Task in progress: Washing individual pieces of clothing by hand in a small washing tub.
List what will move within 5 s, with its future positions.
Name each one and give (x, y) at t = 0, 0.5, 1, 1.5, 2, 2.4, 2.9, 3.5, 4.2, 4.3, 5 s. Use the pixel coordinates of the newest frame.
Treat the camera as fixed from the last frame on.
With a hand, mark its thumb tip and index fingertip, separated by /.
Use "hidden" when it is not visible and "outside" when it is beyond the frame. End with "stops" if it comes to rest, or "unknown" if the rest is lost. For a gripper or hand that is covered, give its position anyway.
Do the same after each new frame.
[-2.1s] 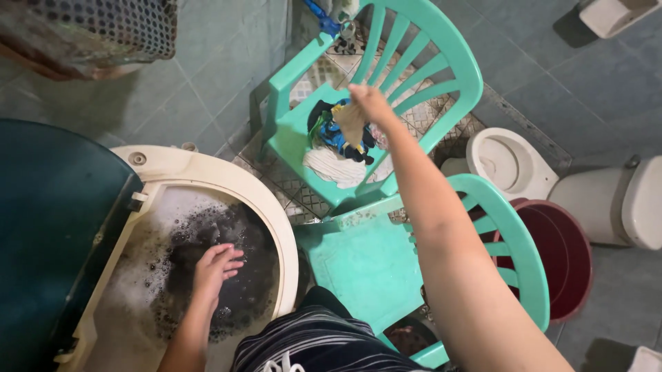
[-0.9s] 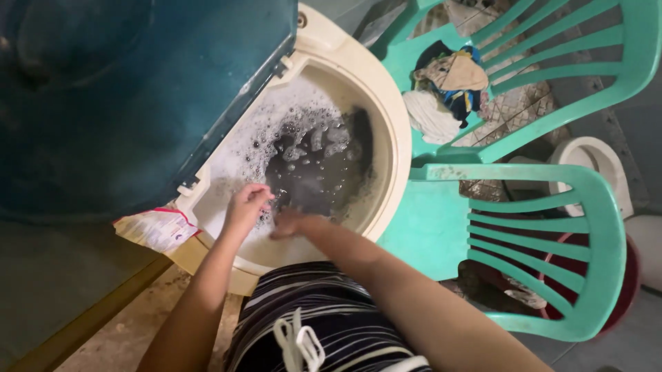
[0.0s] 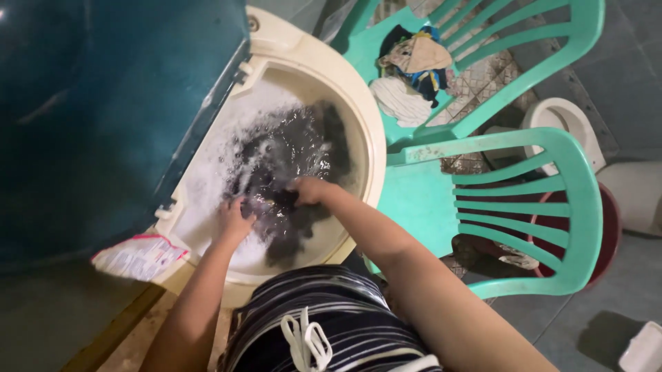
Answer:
beige garment: (419, 55) (419, 55) (419, 55) (422, 39) (274, 177) (267, 191) (241, 175) (281, 189) (299, 184) (296, 174) (297, 169)
left hand: (254, 217)/(241, 200) (298, 195)/(288, 186) (309, 205)/(298, 193) (302, 163)/(296, 155) (263, 177)/(255, 168) (244, 189)/(244, 187) (257, 172)/(269, 166) (272, 188)/(271, 176) (310, 197)/(299, 176) (303, 189)/(291, 173) (296, 155)/(302, 154)
right hand: (296, 204)/(294, 188) (389, 84)/(387, 83) (402, 109)/(406, 97) (466, 47)/(448, 40) (306, 144)/(298, 139) (287, 178)/(288, 173) (240, 175)/(246, 176) (282, 167)/(290, 165) (301, 150)/(288, 161) (301, 145)/(293, 150) (322, 128)/(325, 129)

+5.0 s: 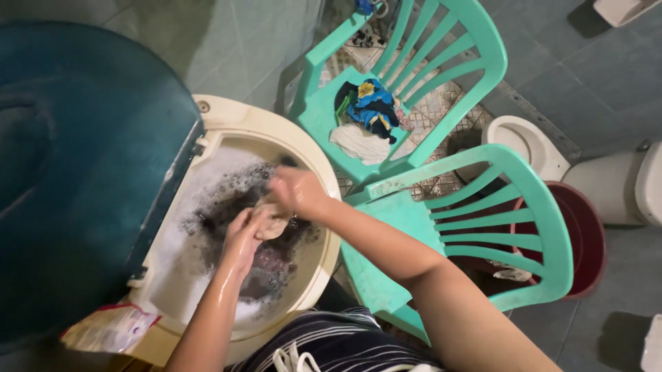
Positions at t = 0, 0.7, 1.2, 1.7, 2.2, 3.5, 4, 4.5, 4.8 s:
beige garment: (271, 220) (383, 96) (358, 106) stops
black garment: hidden hidden hidden hidden (263, 264) (221, 254) (229, 226) (243, 220) (225, 224)
mauve-pink garment: (271, 259) (271, 259) (271, 259) (271, 259) (271, 259) (271, 259) (271, 259) (259, 253) (251, 248)
left hand: (260, 209)/(266, 207) (278, 212)/(277, 209) (255, 222)/(257, 220) (214, 257)/(220, 254) (217, 269)/(221, 268) (231, 254)/(223, 235) (211, 227)/(211, 217) (202, 224)/(209, 209) (175, 236)/(187, 212)
right hand: (275, 182)/(280, 183) (406, 63)/(412, 67) (311, 129)/(310, 120) (260, 216)/(263, 206) (242, 254)/(241, 241) (211, 263)/(225, 254) (207, 218)/(229, 220) (247, 263)/(255, 241) (232, 244)/(232, 229)

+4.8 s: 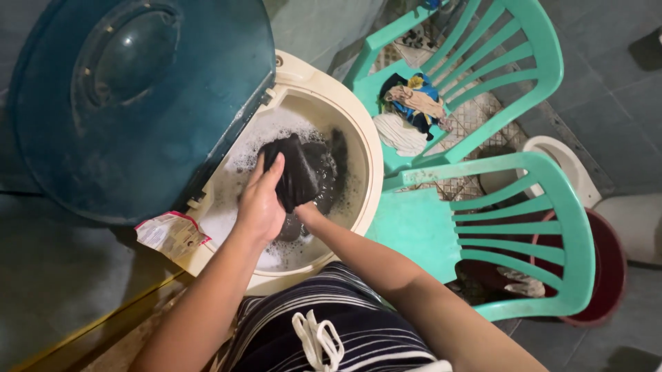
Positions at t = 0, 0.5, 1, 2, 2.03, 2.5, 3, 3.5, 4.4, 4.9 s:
black garment: (293, 172) (245, 185) (254, 200) (313, 160) (316, 160) (290, 194) (280, 234) (272, 234) (242, 198) (245, 204)
mauve-pink garment: (297, 207) (291, 194) (324, 172) (313, 212) stops
white and red detergent packet: (172, 235) (172, 235) (172, 235) (172, 235) (172, 235) (172, 235) (156, 223) (168, 203) (276, 179) (258, 199)
left hand: (277, 158)/(286, 142) (248, 193)/(213, 168) (238, 206)/(219, 193) (278, 197)/(281, 184) (280, 199)/(281, 191) (311, 242)/(303, 236) (272, 216)/(276, 211) (262, 236)/(261, 217) (209, 190)/(247, 176) (212, 193)/(245, 185)
right hand: (282, 198)/(283, 186) (303, 181)/(301, 188) (358, 146)/(342, 153) (339, 140)/(331, 131) (343, 137)/(334, 125) (270, 156)/(275, 139) (204, 222)/(196, 197) (197, 205)/(195, 199) (297, 187)/(289, 167) (282, 198)/(277, 182)

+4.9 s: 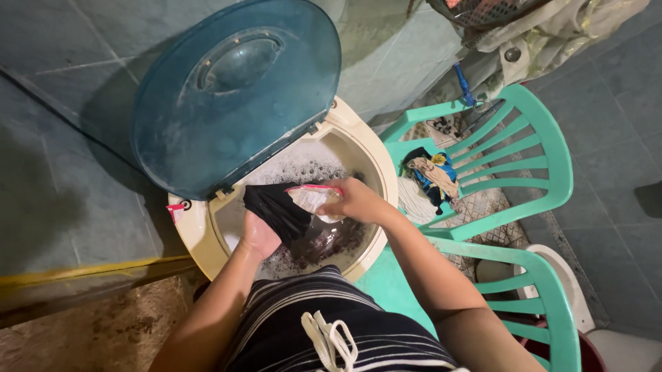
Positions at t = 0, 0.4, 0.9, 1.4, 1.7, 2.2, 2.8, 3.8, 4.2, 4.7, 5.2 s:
black garment: (277, 209) (281, 207) (279, 207) (279, 209) (284, 211) (284, 213) (282, 213) (282, 224) (283, 248) (277, 268) (279, 268)
white and red detergent packet: (317, 202) (318, 199) (310, 202) (305, 203) (310, 204) (306, 205) (303, 204) (287, 194) (222, 209) (207, 221) (209, 216)
left hand: (253, 190)/(284, 192) (261, 188)/(289, 191) (263, 188)/(291, 188) (264, 189)/(290, 188) (272, 194)/(294, 190) (275, 196)/(295, 195) (272, 196)/(293, 192) (273, 212)/(284, 203) (268, 222)/(274, 217) (263, 224)/(270, 218) (261, 232)/(270, 225)
right hand: (320, 212)/(318, 197) (324, 210)/(321, 191) (322, 212)/(325, 197) (321, 211)/(325, 197) (320, 211)/(319, 197) (317, 212)/(313, 197) (316, 212)/(314, 197) (299, 204)/(297, 199) (228, 213)/(220, 207) (209, 225)/(217, 228) (215, 230)/(230, 210)

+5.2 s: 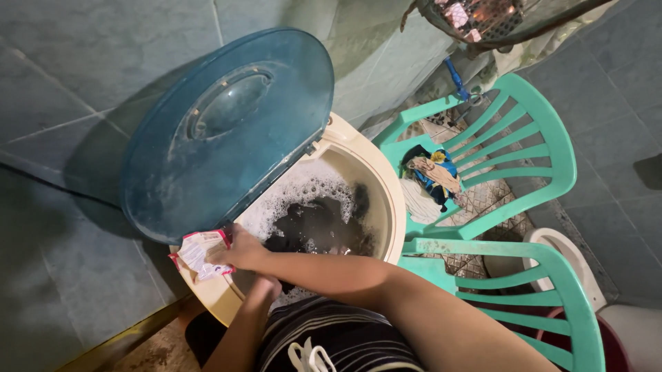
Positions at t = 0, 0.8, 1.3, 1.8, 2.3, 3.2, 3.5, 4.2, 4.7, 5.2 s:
black garment: (284, 285) (289, 240) (295, 239) (290, 227) (294, 245) (287, 219) (295, 240) (297, 238) (298, 234) (309, 249)
left hand: (261, 252)/(270, 243) (277, 215)/(289, 220) (278, 222)/(285, 219) (277, 221)/(285, 229) (271, 217)/(283, 221) (278, 209)/(288, 215) (281, 214)/(291, 220) (284, 215)/(290, 220) (294, 212)/(296, 221) (298, 218)/(306, 224)
right hand: (213, 262)/(226, 238) (276, 232)/(280, 230) (279, 222)/(282, 224) (270, 238)/(274, 240) (275, 219)/(283, 227) (275, 221)/(288, 229) (284, 212)/(289, 218) (286, 216)/(288, 221) (286, 238)/(294, 244) (296, 225)/(305, 232)

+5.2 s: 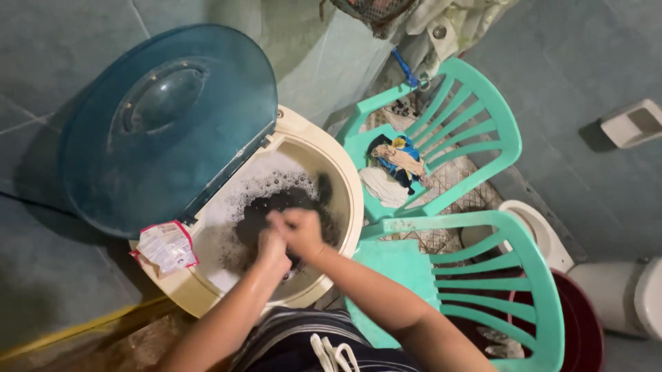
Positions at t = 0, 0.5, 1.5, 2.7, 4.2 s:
black garment: (290, 243) (287, 249) (263, 211) (272, 210) (272, 226)
left hand: (277, 216)/(286, 220) (272, 213)/(285, 221) (268, 202)/(279, 203) (257, 209)/(268, 215) (274, 205)/(281, 214)
right hand: (271, 219)/(281, 225) (267, 221)/(278, 230) (250, 208)/(264, 210) (253, 207)/(262, 205) (269, 197)/(274, 184)

